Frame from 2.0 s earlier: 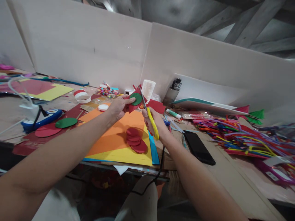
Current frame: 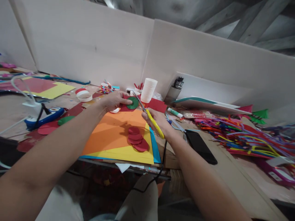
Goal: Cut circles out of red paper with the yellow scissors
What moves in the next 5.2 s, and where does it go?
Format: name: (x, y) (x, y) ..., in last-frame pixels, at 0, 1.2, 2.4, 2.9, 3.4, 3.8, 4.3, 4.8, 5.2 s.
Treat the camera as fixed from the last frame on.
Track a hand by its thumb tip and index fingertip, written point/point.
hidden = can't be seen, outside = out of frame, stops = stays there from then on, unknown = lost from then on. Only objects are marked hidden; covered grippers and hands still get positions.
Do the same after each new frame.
yellow-handled scissors: (148, 114) (162, 109) (164, 109) (151, 112) (149, 114) (151, 112) stops
green circle template: (132, 103) (130, 101) (148, 110) (133, 96) (127, 91) (137, 96) (138, 98) stops
red paper piece: (127, 107) (128, 102) (148, 105) (130, 92) (125, 86) (135, 91) (135, 93) stops
left hand: (134, 103)/(135, 101) (131, 101)/(129, 100) (151, 108)/(148, 105) (134, 94)/(131, 94) (129, 88)/(125, 89) (139, 95)/(134, 94) (141, 97)/(137, 95) stops
right hand: (141, 114)/(147, 120) (149, 108)/(154, 105) (152, 107)/(160, 104) (143, 111)/(145, 111) (140, 114)/(145, 120) (143, 110)/(147, 115) unknown

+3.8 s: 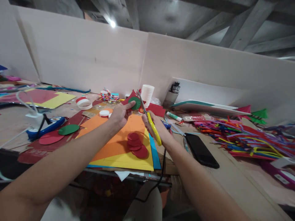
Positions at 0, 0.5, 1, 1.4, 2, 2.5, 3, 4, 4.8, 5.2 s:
yellow-handled scissors: (149, 118) (149, 117) (149, 117) (150, 117) (150, 118) (151, 119) (150, 119) (149, 122) (156, 116) (146, 120)
green circle template: (135, 103) (136, 105) (136, 105) (136, 106) (135, 108) (135, 108) (135, 110) (131, 113) (127, 108) (135, 110)
red paper piece: (132, 98) (133, 100) (133, 100) (132, 101) (132, 102) (131, 103) (131, 105) (128, 106) (126, 103) (140, 117)
left hand: (137, 101)/(132, 101) (138, 103)/(135, 102) (137, 103)/(134, 102) (138, 104)/(134, 103) (138, 106)/(135, 103) (137, 106)/(136, 103) (137, 109)/(136, 105) (133, 112)/(135, 110) (130, 109)/(129, 104) (142, 124)/(139, 123)

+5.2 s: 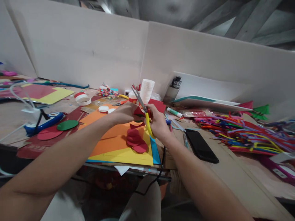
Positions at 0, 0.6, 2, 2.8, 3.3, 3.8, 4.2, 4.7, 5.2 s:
yellow-handled scissors: (146, 115) (164, 111) (148, 118) (149, 114) stops
green circle template: (134, 105) (147, 108) (124, 93) (135, 100) stops
red paper piece: (140, 112) (152, 104) (124, 87) (136, 94) (137, 94) (137, 95) (137, 95) (138, 96) (138, 97)
left hand: (141, 119)/(139, 118) (149, 110)/(148, 108) (127, 92)/(122, 94) (139, 99)/(137, 99) (139, 100)/(138, 100) (138, 100)/(138, 100) (138, 100)/(138, 100) (138, 101)/(138, 101) (137, 101)/(137, 102)
right hand: (143, 119)/(142, 108) (151, 107)/(158, 105) (138, 116)/(141, 120) (140, 113)/(144, 117) (141, 111)/(145, 118) (140, 112)/(145, 117) (141, 113)/(146, 118) stops

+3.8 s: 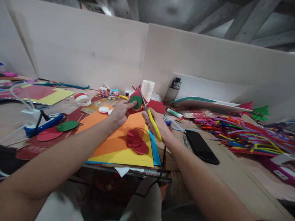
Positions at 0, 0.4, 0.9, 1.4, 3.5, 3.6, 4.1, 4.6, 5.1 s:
yellow-handled scissors: (149, 114) (150, 115) (150, 115) (150, 116) (151, 120) (149, 123) (147, 126) stops
green circle template: (136, 103) (135, 102) (135, 103) (134, 103) (128, 103) (126, 99) (126, 99) (122, 95) (133, 106)
red paper offcut: hidden hidden hidden hidden (130, 117) (130, 117) (130, 117) (134, 109) hidden
left hand: (138, 101)/(138, 101) (138, 101)/(138, 101) (139, 102)/(138, 103) (137, 102)/(137, 103) (130, 104)/(129, 103) (128, 99)/(127, 99) (129, 98)/(126, 99) (124, 94)/(122, 95) (134, 107)/(134, 107)
right hand: (141, 113)/(145, 118) (141, 114)/(146, 119) (142, 113)/(147, 119) (142, 113)/(148, 119) (144, 119)/(147, 120) (147, 121)/(149, 120) (140, 115)/(143, 114) (135, 107)/(136, 106) (140, 103)/(139, 105)

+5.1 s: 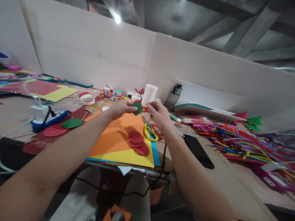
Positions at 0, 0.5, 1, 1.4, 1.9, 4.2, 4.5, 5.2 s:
yellow-handled scissors: (149, 130) (149, 130) (149, 130) (149, 130) (148, 126) (146, 116) hidden hidden
green circle template: (137, 109) (142, 114) (142, 115) (135, 109) (134, 105) stops
left hand: (138, 109)/(138, 110) (144, 114)/(141, 115) (145, 115)/(142, 115) (139, 108)/(136, 110) (137, 104)/(133, 104) (137, 101)/(134, 102) stops
right hand: (145, 106)/(144, 108) (145, 110)/(146, 112) (145, 111)/(144, 113) (152, 122)/(153, 119) (150, 127)/(151, 123) (139, 114)/(140, 117) unknown

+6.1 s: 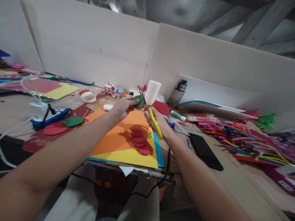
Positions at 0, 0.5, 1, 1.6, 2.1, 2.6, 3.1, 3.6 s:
green circle template: (138, 101) (137, 102) (136, 102) (136, 105) (134, 106) (133, 107) (132, 106) (136, 107)
left hand: (141, 100)/(140, 99) (141, 100)/(139, 100) (138, 102)/(137, 101) (139, 105)/(137, 105) (137, 107)/(136, 106) (135, 108)/(134, 107) (135, 107)/(134, 106) (139, 107)/(138, 107)
right hand: (143, 112)/(146, 116) (144, 113)/(147, 116) (144, 114)/(148, 119) (144, 114)/(148, 120) (143, 117)/(147, 121) (143, 119)/(145, 121) (143, 121)/(147, 123) (147, 119)/(148, 115)

